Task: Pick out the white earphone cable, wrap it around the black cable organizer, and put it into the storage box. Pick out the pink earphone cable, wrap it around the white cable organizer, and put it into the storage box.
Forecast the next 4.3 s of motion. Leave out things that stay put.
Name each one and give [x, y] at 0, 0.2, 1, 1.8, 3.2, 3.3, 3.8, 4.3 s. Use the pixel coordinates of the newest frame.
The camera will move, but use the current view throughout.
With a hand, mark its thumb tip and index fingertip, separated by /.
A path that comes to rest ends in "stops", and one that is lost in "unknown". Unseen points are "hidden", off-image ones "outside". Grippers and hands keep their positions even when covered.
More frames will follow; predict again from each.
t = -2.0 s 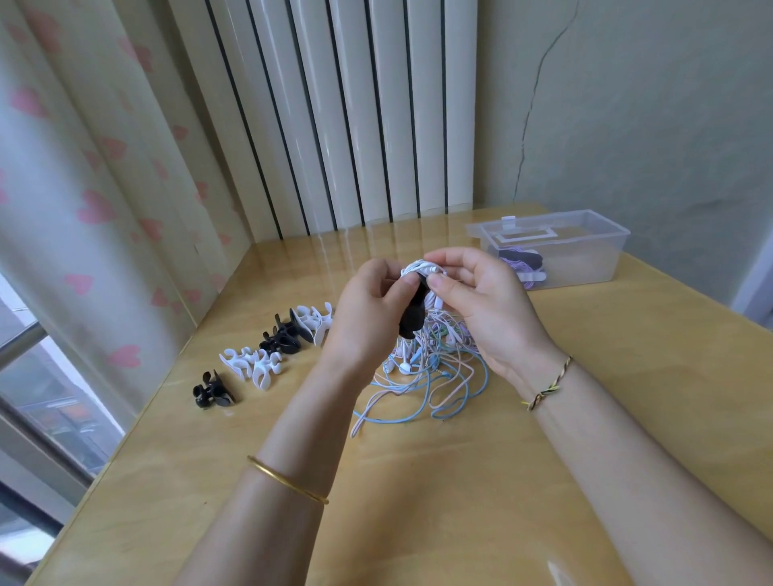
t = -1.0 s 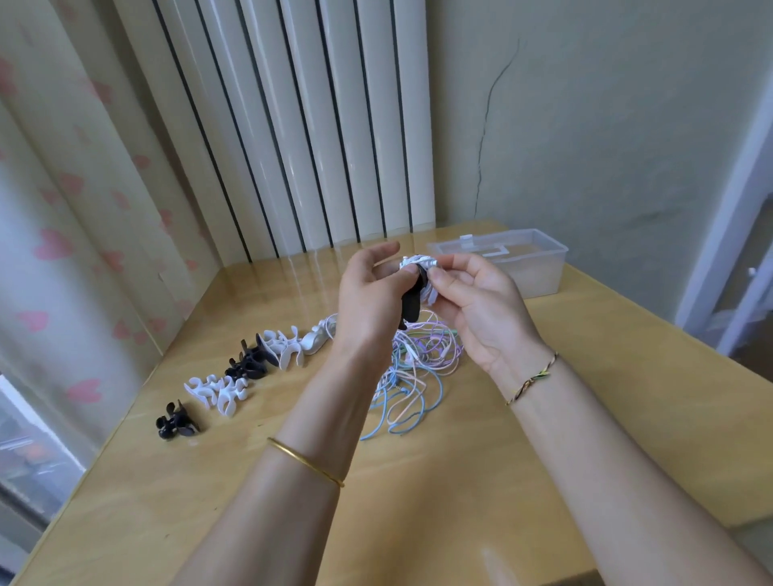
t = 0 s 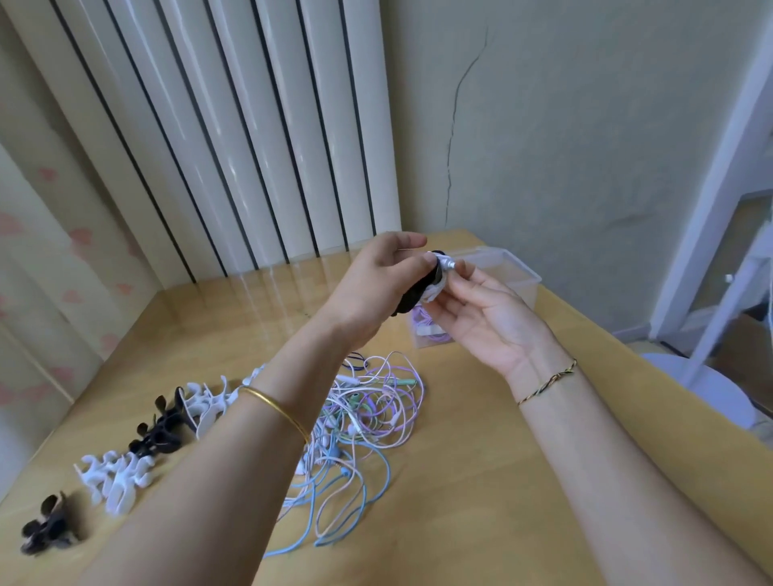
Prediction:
black cable organizer wrapped with white earphones: [424, 283] [428, 280] [457, 268] [434, 245] [418, 295] stops
pink earphone cable: [341, 489] [341, 489] [341, 489] [341, 489] [341, 489] [341, 489] [341, 489] [362, 456]
left hand: [427, 255]/[427, 241] [428, 254]/[427, 244] [454, 243]/[451, 246] [430, 230]/[435, 226] [342, 305]/[352, 292] [315, 336]/[326, 329] [298, 461]/[298, 451] [326, 461]/[327, 434]
right hand: [443, 275]/[446, 265] [442, 268]/[443, 258] [474, 244]/[466, 249] [448, 224]/[445, 238] [410, 276]/[397, 268] [375, 331]/[367, 328] [329, 467]/[361, 469] [352, 443]/[351, 457]

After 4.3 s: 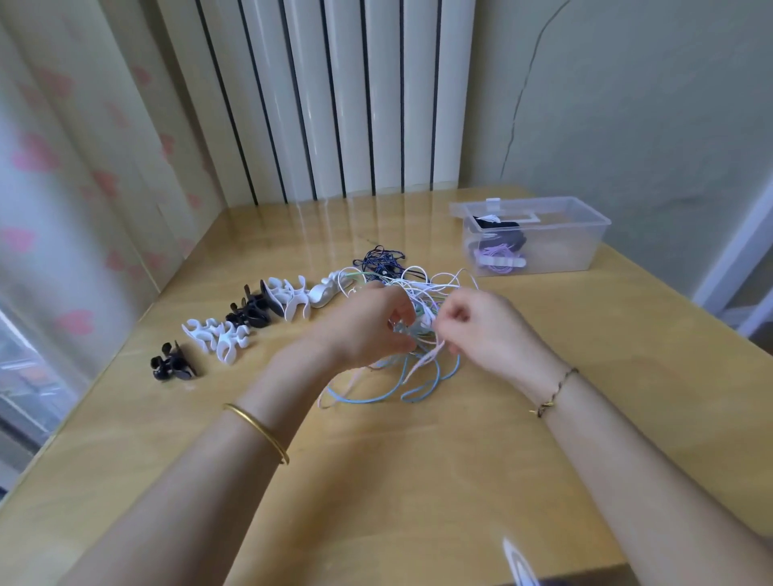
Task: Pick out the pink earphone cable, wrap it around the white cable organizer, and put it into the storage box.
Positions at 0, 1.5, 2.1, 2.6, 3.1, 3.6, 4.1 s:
pink earphone cable: [428, 353] [524, 294] [521, 155] [494, 264] [484, 149] [543, 169] [501, 143]
tangled bunch of colored earphones: [411, 317] [420, 305] [421, 305] [417, 313] [424, 305] [464, 319] [460, 316]
left hand: [411, 338]/[412, 318] [400, 242]/[418, 230] [409, 235]/[413, 243] [362, 242]/[372, 242] [442, 224]/[446, 208] [375, 261]/[374, 247] [495, 223]/[497, 219]
right hand: [438, 324]/[439, 333] [481, 260]/[487, 264] [571, 115]/[580, 116] [475, 258]/[493, 266] [497, 90]/[488, 115] [551, 103]/[555, 118] [536, 66]/[523, 91]

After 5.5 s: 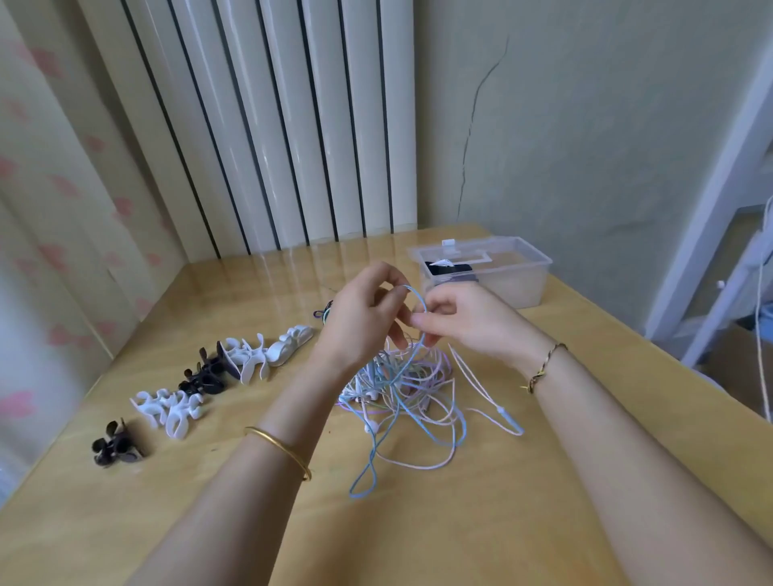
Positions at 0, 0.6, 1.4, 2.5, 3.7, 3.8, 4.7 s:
pink earphone cable: [455, 356] [459, 344] [409, 366] [404, 345] [409, 318] [412, 306] [439, 328]
tangled bunch of colored earphones: [401, 381] [392, 380] [383, 351] [384, 357] [369, 357] [372, 362] [379, 369]
left hand: [398, 289]/[401, 293] [393, 309]/[392, 321] [359, 257]/[363, 264] [384, 316]/[373, 323] [340, 313]/[335, 294] [353, 315]/[341, 281] [400, 295]/[399, 288]
right hand: [408, 316]/[416, 328] [422, 288]/[425, 288] [406, 307]/[408, 308] [388, 284]/[390, 284] [397, 290]/[396, 287] [409, 282]/[408, 279] [413, 282]/[412, 285]

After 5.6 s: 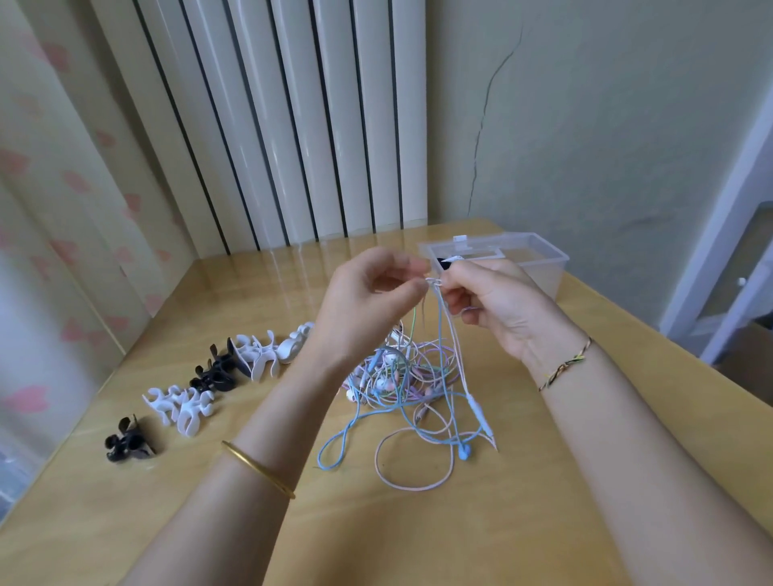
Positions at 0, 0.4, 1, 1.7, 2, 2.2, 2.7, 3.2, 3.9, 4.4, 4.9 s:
pink earphone cable: [454, 338] [449, 336] [455, 334] [401, 262] [413, 246] [429, 244] [413, 259] [402, 269] [423, 288] [426, 232] [424, 270]
tangled bunch of colored earphones: [399, 375] [403, 375] [399, 375] [387, 369] [387, 369] [387, 369] [387, 369] [387, 369] [381, 360] [389, 363] [382, 360]
left hand: [425, 283]/[430, 276] [414, 274]/[420, 281] [400, 283]/[408, 270] [355, 242]/[371, 222] [359, 236]/[369, 259] [372, 221]/[380, 245] [331, 262]/[332, 257] [294, 221]/[314, 245] [346, 257]/[342, 271] [424, 274]/[419, 279] [355, 290]/[360, 298]
right hand: [438, 281]/[441, 290] [436, 286]/[437, 296] [435, 300]/[441, 304] [448, 307]/[446, 308] [442, 310]/[425, 304] [414, 281]/[406, 287] [483, 267]/[473, 275] [447, 301]/[470, 319] [451, 303]/[476, 300] [438, 220]/[436, 228] [465, 255]/[488, 258]

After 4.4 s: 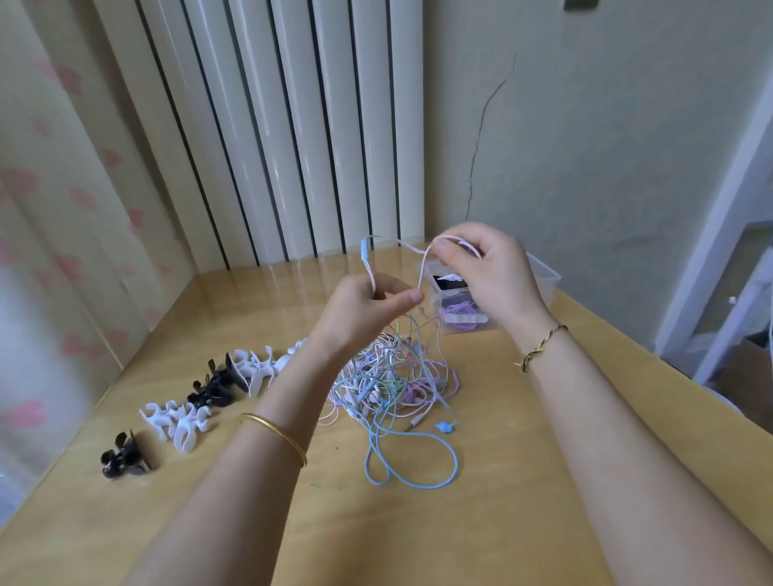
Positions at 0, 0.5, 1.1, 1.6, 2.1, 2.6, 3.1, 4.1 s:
pink earphone cable: [422, 254] [419, 289] [444, 277] [445, 260] [428, 282] [481, 309] [430, 273] [429, 246]
tangled bunch of colored earphones: [384, 381] [378, 377] [370, 377] [375, 382] [375, 382] [376, 384] [400, 380] [394, 381]
left hand: [419, 293]/[415, 298] [353, 308]/[357, 315] [303, 316]/[309, 297] [349, 271]/[361, 279] [414, 263]/[419, 282] [382, 308]/[379, 313] [394, 307]/[392, 313] [409, 314]/[418, 300]
right hand: [433, 242]/[431, 250] [459, 275]/[481, 278] [527, 262]/[518, 244] [523, 235]/[504, 236] [428, 273]/[428, 257] [473, 222]/[494, 235] [414, 210]/[408, 232] [440, 185]/[434, 208]

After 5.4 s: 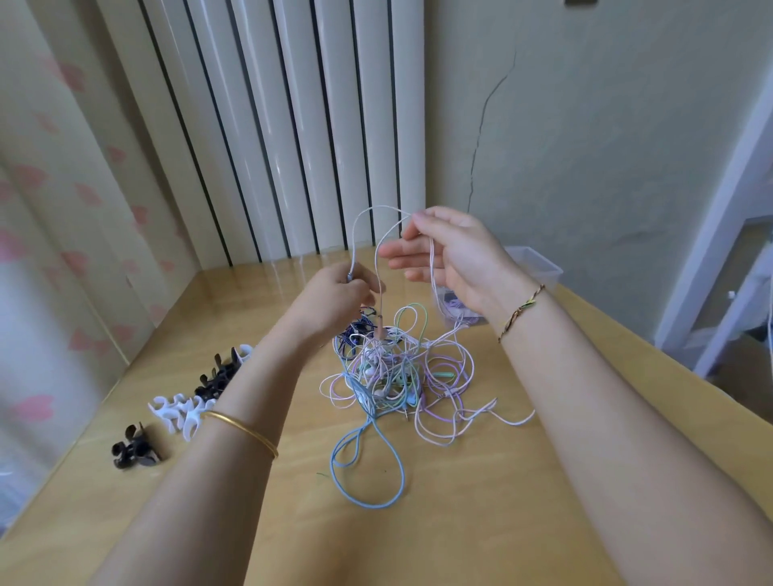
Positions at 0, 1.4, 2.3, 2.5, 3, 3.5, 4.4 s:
pink earphone cable: [408, 242] [529, 345] [521, 361] [519, 352] [505, 360] [532, 377] [443, 331]
left hand: [361, 286]/[379, 293] [484, 349]/[489, 361] [458, 299]/[455, 307] [455, 276]/[455, 285] [454, 256]/[460, 268] [489, 363]/[487, 382] [396, 329]/[412, 335]
right hand: [412, 212]/[411, 231] [571, 296]/[572, 311] [546, 360]/[566, 376] [565, 333]/[562, 317] [525, 411]/[520, 423] [574, 325]/[546, 310] [438, 260]/[432, 262]

